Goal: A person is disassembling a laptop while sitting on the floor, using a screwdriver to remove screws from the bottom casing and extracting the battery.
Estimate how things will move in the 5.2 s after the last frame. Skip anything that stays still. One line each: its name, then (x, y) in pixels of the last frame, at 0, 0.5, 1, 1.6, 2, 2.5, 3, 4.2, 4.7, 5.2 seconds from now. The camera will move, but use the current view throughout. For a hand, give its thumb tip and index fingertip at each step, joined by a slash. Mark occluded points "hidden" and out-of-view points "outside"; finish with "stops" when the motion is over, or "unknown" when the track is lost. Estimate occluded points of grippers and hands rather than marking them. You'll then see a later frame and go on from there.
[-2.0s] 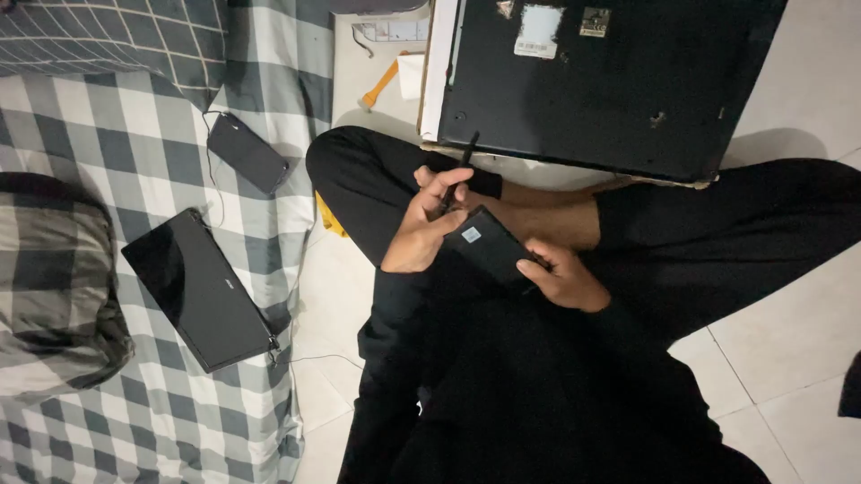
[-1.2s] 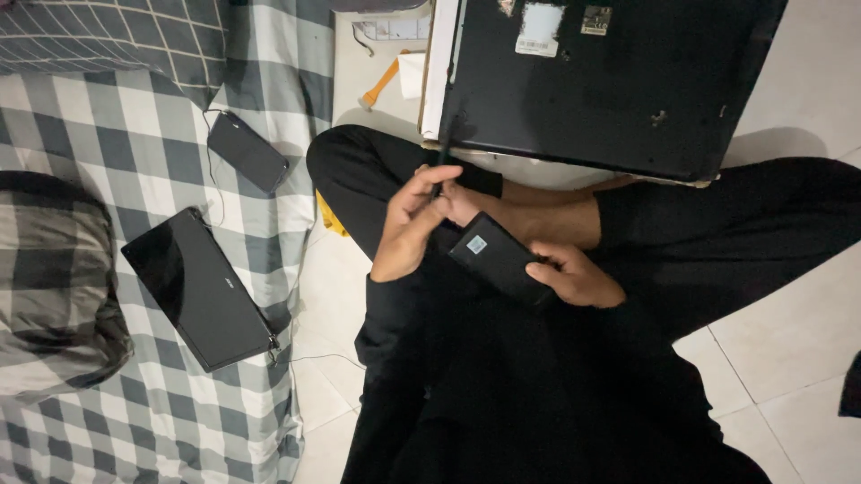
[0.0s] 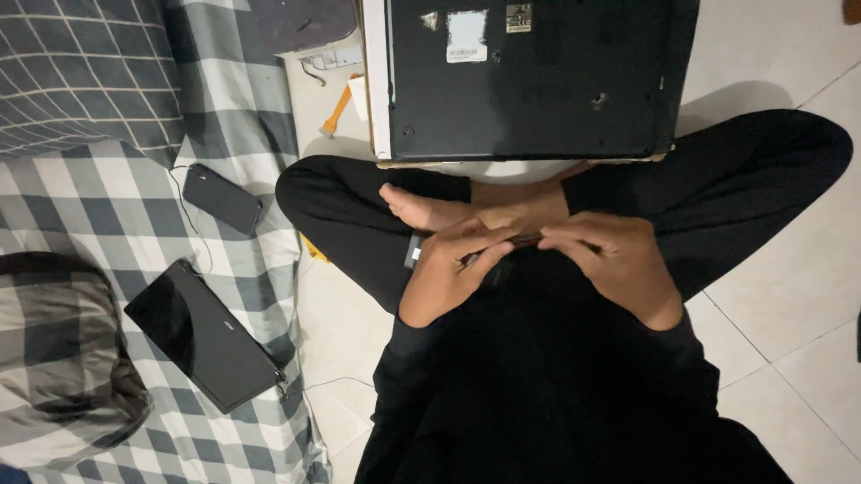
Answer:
black precision screwdriver: (518, 242) (520, 244) (531, 240) (617, 191) (634, 203) (679, 158) (564, 141) (415, 149) (390, 169) (402, 139)
left hand: (507, 246)/(519, 226) (515, 243)/(530, 234) (536, 226)/(534, 255) (611, 206)/(608, 197) (643, 212)/(648, 207) (623, 177)/(634, 158) (506, 182)/(513, 170) (410, 158)/(380, 140) (356, 157)/(361, 135) (353, 151)/(376, 143)
right hand: (547, 243)/(536, 231) (546, 248)/(535, 232) (587, 261)/(599, 196) (652, 241)/(665, 191) (629, 200)/(601, 187) (675, 162)/(672, 156) (547, 155)/(559, 137) (388, 145)/(392, 142) (387, 151)/(374, 169) (377, 157)/(367, 156)

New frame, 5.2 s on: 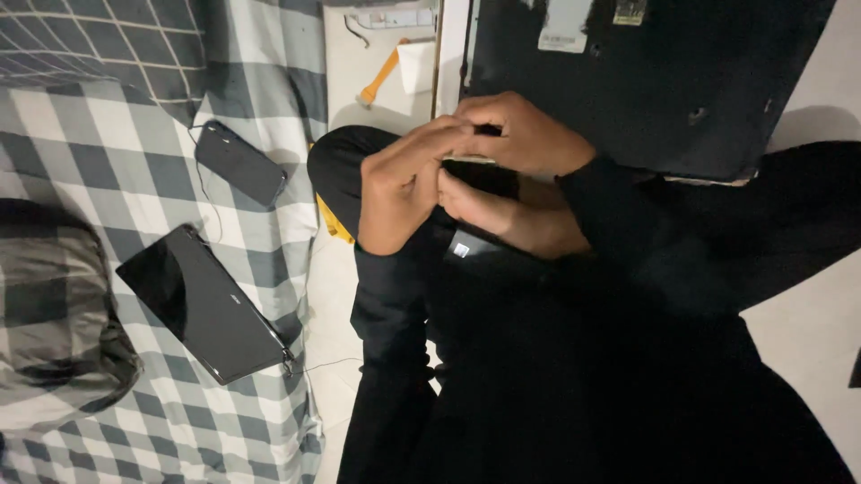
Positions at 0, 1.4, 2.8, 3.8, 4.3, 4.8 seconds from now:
black precision screwdriver: (482, 130) (475, 132) (451, 116) (442, 115) (452, 125) (434, 128)
left hand: (438, 142)/(468, 137) (462, 145)/(472, 122) (413, 132)/(413, 86) (427, 117)/(433, 75) (441, 128)/(446, 116) (458, 127)/(425, 103)
right hand: (452, 148)/(435, 143) (446, 158)/(442, 136) (451, 128)/(444, 132) (449, 132)/(447, 139) (446, 154)/(434, 122) (443, 152)/(438, 142)

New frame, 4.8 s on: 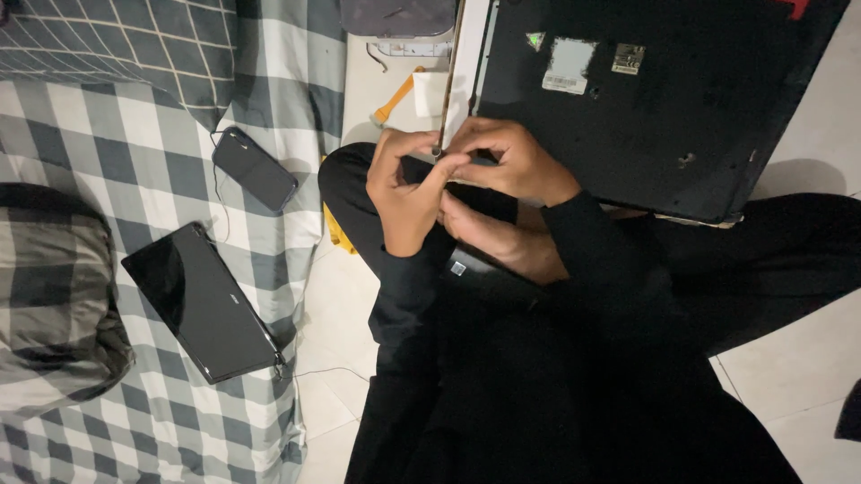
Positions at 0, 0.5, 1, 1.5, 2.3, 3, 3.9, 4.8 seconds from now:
black precision screwdriver: (441, 153) (467, 133) (456, 144) (449, 146) (505, 151) (540, 159) (621, 160) (615, 163)
left hand: (463, 155)/(434, 131) (446, 167)/(445, 156) (427, 158)/(431, 130) (451, 154)/(439, 128) (434, 161)/(441, 145) (485, 190)/(474, 167) (410, 64)/(410, 55) (421, 25)/(422, 11)
right hand: (448, 175)/(444, 166) (457, 157)/(454, 146) (454, 161)/(451, 151) (453, 171)/(447, 148) (486, 158)/(478, 153) (522, 167)/(523, 157) (596, 159)/(598, 156) (584, 167)/(585, 162)

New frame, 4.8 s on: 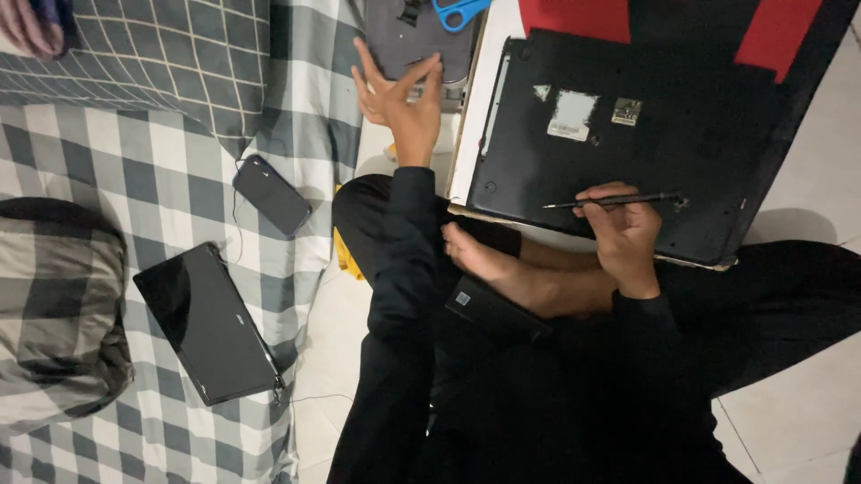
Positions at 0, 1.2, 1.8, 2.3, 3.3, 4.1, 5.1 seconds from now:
black precision screwdriver: (615, 200) (607, 183) (638, 188) stops
black screwdriver bit case: (498, 313) (498, 313) (468, 308) (512, 305) (549, 313) (501, 293) (515, 311)
left hand: (437, 68)/(438, 57) (404, 67)/(408, 70) (447, 287)/(430, 291) (454, 281)/(454, 278) (537, 293)/(524, 306) (435, 260)/(450, 254) (522, 301)/(512, 296)
right hand: (585, 202)/(587, 198) (607, 198)/(615, 177) (464, 329)/(452, 284) (491, 315)/(503, 281) (527, 327)/(551, 272) (509, 333)/(524, 280) (508, 335)/(513, 280)

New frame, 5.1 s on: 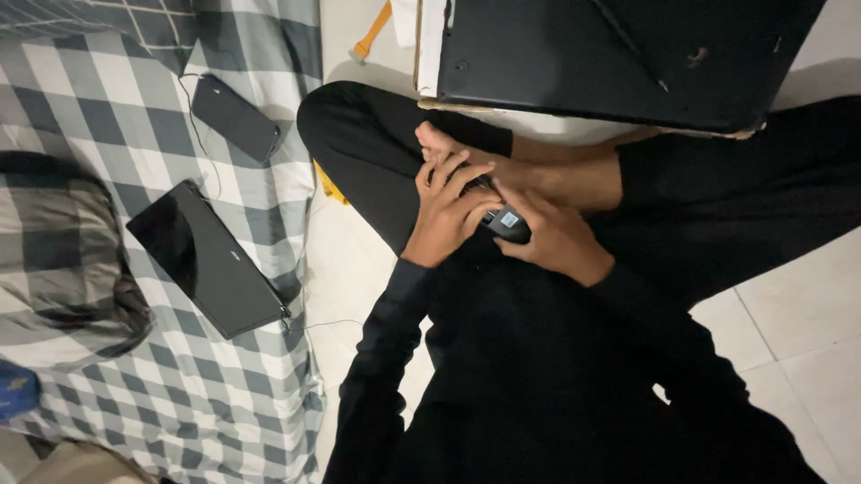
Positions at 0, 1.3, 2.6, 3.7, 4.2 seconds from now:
black screwdriver bit case: (498, 215) (495, 207) (493, 213) (501, 230) (507, 247)
left hand: (505, 204)/(494, 200) (491, 194)/(489, 192) (466, 197)/(455, 164) (467, 178)/(479, 172) (465, 191)/(470, 184)
right hand: (495, 243)/(495, 183) (499, 244)/(505, 185) (493, 249)/(509, 177) (498, 271)/(519, 193) (532, 269)/(530, 251)

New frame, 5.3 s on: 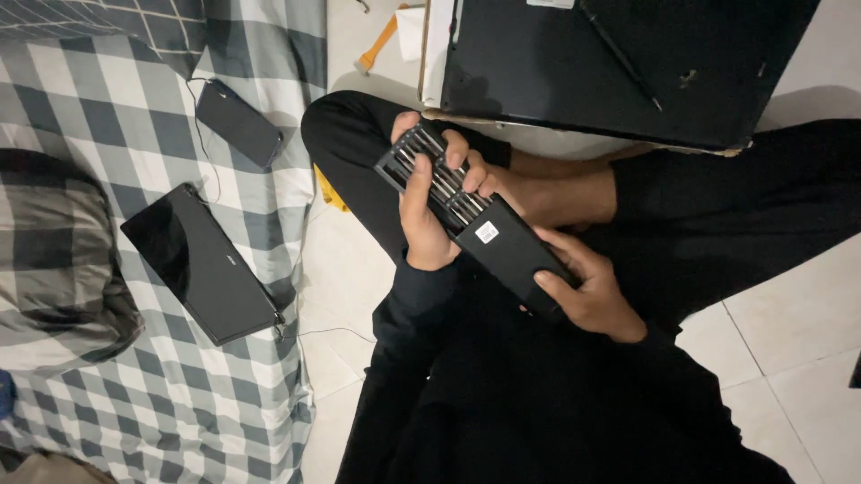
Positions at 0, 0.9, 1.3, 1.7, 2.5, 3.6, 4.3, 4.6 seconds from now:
black precision screwdriver: (622, 58) (622, 58) (622, 58) (622, 58) (622, 58) (622, 58) (619, 40) (684, 53)
black screwdriver bit case: (495, 239) (501, 236) (503, 235) (498, 235) (529, 244) (508, 259) stops
left hand: (420, 160)/(411, 112) (475, 204)/(419, 107) (479, 201)/(450, 116) (495, 216)/(454, 128) (492, 232)/(513, 173) (470, 206)/(465, 223) (472, 109)/(441, 79) (459, 108)/(441, 82)
right hand: (536, 280)/(534, 227) (550, 287)/(554, 237) (568, 291)/(577, 243) (564, 292)/(569, 244) (546, 271)/(560, 216) (524, 241)/(525, 235) (623, 53)/(630, 44) (685, 58)/(688, 55)

